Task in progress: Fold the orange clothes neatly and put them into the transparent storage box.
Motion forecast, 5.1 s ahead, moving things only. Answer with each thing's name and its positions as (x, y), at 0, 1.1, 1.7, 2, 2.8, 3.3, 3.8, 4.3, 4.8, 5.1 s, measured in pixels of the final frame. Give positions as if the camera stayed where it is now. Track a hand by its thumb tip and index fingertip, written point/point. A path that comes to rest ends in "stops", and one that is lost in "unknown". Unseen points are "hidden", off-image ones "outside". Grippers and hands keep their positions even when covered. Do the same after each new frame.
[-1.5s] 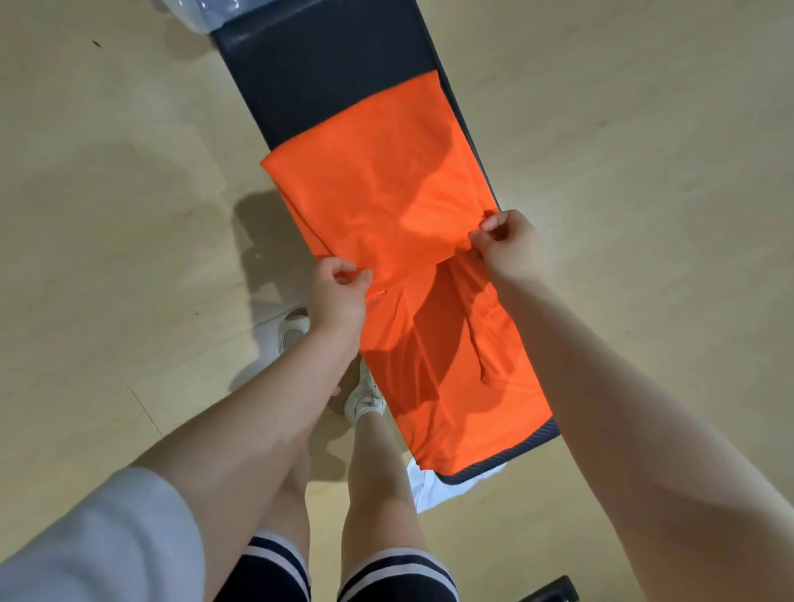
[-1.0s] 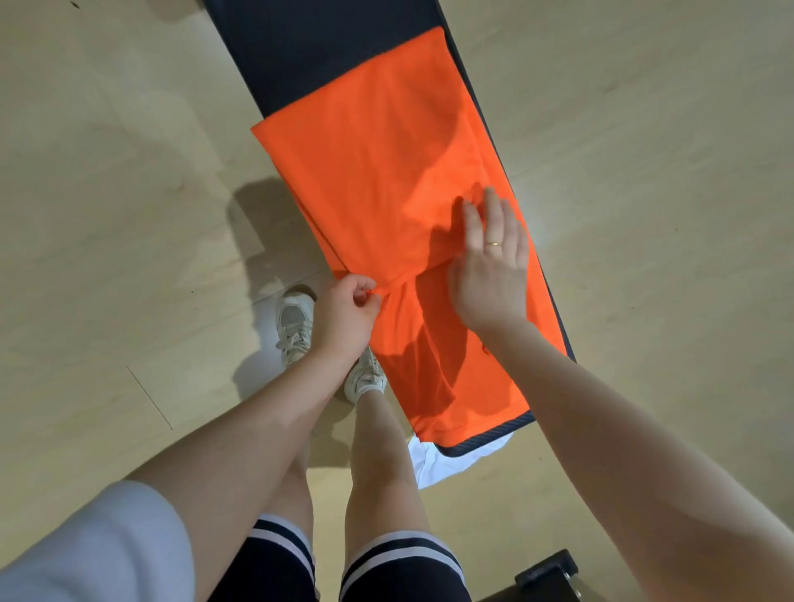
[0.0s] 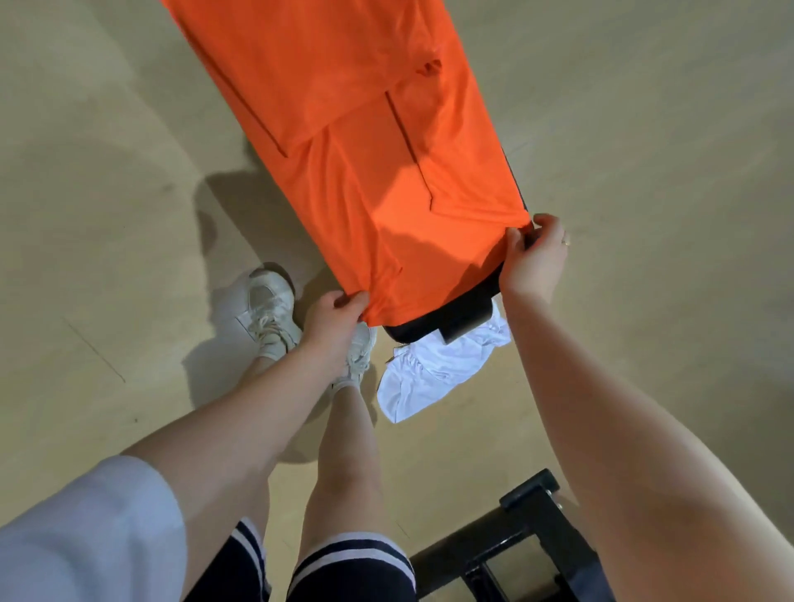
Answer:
orange shirt: (366, 130) outside outside outside outside outside outside outside outside outside
left hand: (366, 289)/(360, 293) (198, 70)/(191, 62) outside outside outside (228, 53)/(233, 84) (257, 127)/(260, 133) (197, 103)/(185, 86) outside outside
right hand: (518, 233)/(526, 224) outside outside outside outside (346, 69)/(337, 14) (435, 26)/(451, 37) (463, 49)/(482, 25) outside outside

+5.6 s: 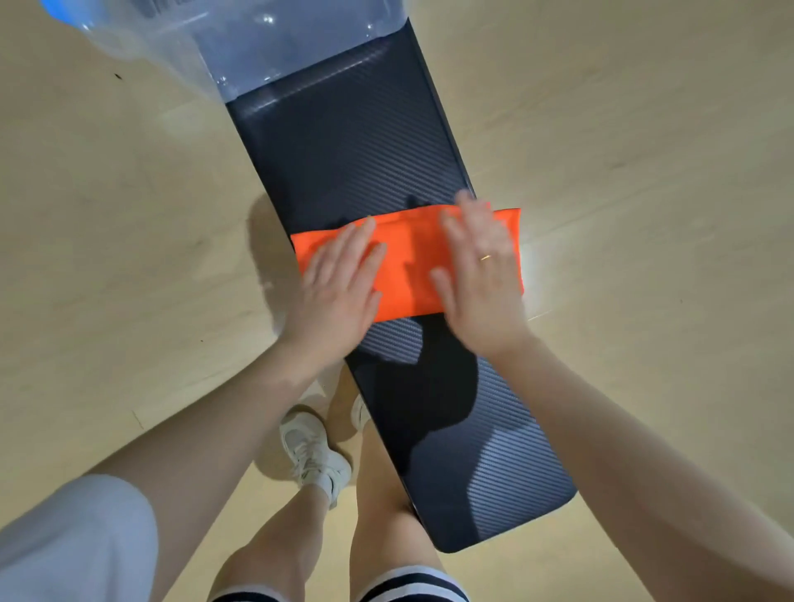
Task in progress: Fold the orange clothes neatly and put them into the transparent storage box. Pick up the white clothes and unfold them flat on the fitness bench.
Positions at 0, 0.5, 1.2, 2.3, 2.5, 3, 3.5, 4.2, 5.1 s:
orange shirt: (409, 264) (407, 262) (396, 262) (300, 11) (289, 12) outside outside stops
white NASA tank top: (443, 538) (443, 538) (443, 538) (443, 538) (443, 538) (443, 538) (443, 538) (443, 538) (497, 560)
left hand: (373, 289)/(373, 245) (363, 266)/(328, 214) (311, 259)/(310, 256) outside outside outside (540, 306)/(567, 283) outside (471, 548)/(475, 545)
right hand: (434, 260)/(445, 212) (459, 228)/(486, 181) (478, 264)/(481, 266) outside outside outside (583, 469)/(569, 439) outside (489, 585)/(481, 591)

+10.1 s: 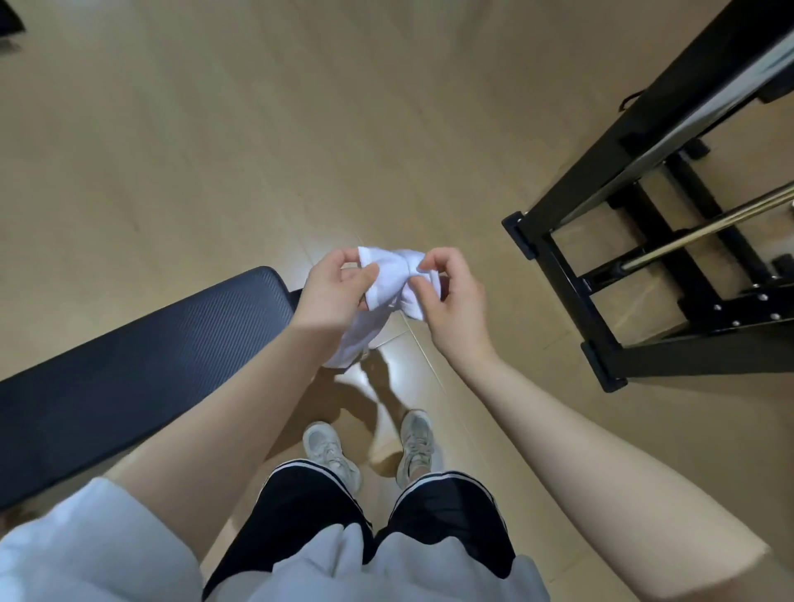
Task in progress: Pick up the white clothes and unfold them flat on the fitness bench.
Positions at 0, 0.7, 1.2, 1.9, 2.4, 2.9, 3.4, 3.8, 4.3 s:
white NASA tank top: (385, 292) (367, 308) (387, 302) (376, 320) (386, 301) (414, 283) (401, 299) (423, 258) (364, 254)
left hand: (373, 264)/(376, 262) (360, 238)/(379, 225) (335, 305)/(320, 320) (373, 275)/(377, 283) (390, 211)/(390, 215) (339, 297)/(329, 311) (344, 216)/(352, 218) (376, 142)/(379, 147) (297, 205)/(304, 200)
right hand: (417, 279)/(419, 272) (379, 261)/(389, 280) (436, 256)/(430, 240) (381, 258)/(382, 264) (411, 223)/(419, 242) (507, 213)/(510, 219) (510, 284)/(507, 285) (536, 226)/(530, 233) (399, 300)/(398, 290)

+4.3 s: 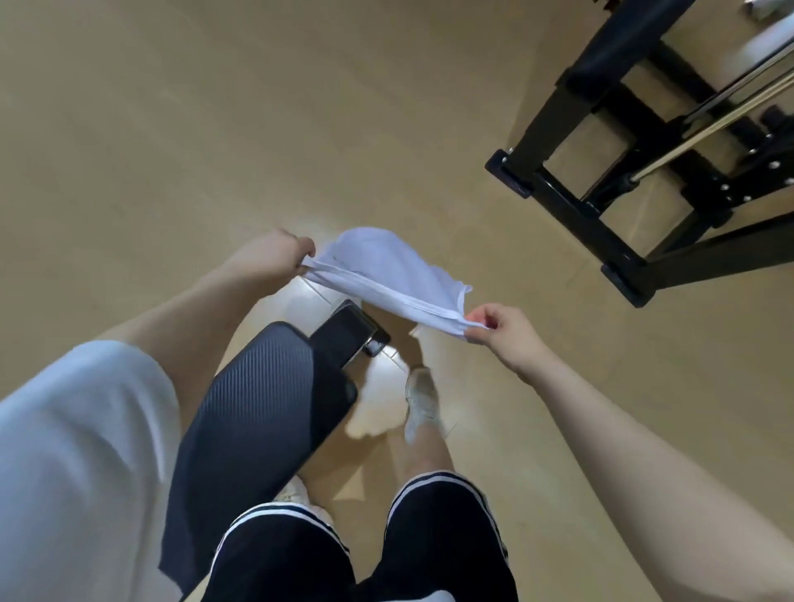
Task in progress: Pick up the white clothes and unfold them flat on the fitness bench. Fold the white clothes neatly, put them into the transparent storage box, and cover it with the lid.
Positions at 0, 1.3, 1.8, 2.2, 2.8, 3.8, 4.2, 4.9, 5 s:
white NASA tank top: (387, 279) (189, 485) (200, 485) (200, 485) (214, 490) (184, 503) (179, 494) (162, 516) (157, 526)
left hand: (301, 260)/(304, 248) outside outside (233, 562)/(236, 551) (236, 560)/(238, 552) (189, 571)/(185, 573) (170, 585)/(163, 578) outside outside
right hand: (465, 335)/(466, 329) outside outside (311, 492)/(307, 491) (296, 480)/(292, 485) (274, 465)/(275, 471) (230, 516)/(232, 509) (225, 557)/(220, 554) (222, 550)/(228, 548)

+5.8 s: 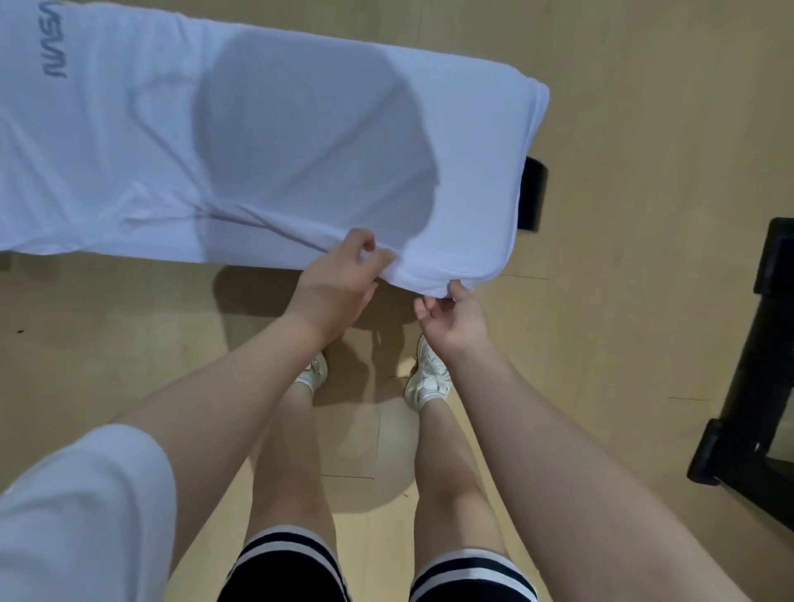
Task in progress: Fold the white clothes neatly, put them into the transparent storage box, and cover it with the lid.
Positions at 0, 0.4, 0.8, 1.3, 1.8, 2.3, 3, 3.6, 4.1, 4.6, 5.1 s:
white NASA tank top: (223, 149) (221, 142) (219, 138) (229, 135) (236, 139) (239, 138) (222, 137) (215, 144) (208, 141) (160, 120) (232, 151)
left hand: (363, 285)/(379, 265) (376, 234)/(371, 231) (381, 243)/(373, 237) (395, 220)/(379, 219) (382, 263)/(394, 263) (367, 285)/(389, 281) (372, 203)/(360, 209) (211, 213)/(222, 209) (151, 242)/(135, 193) (43, 104)/(50, 82) (191, 3)/(202, 17)
right hand: (443, 280)/(440, 278) (504, 239)/(501, 264) (462, 264)/(478, 261) (492, 217)/(496, 230) (487, 259)/(490, 261) (522, 265)/(522, 270) (500, 201)/(508, 220) (336, 237)/(327, 223) (214, 271)/(227, 224) (154, 84)/(189, 96) (260, 38)/(258, 45)

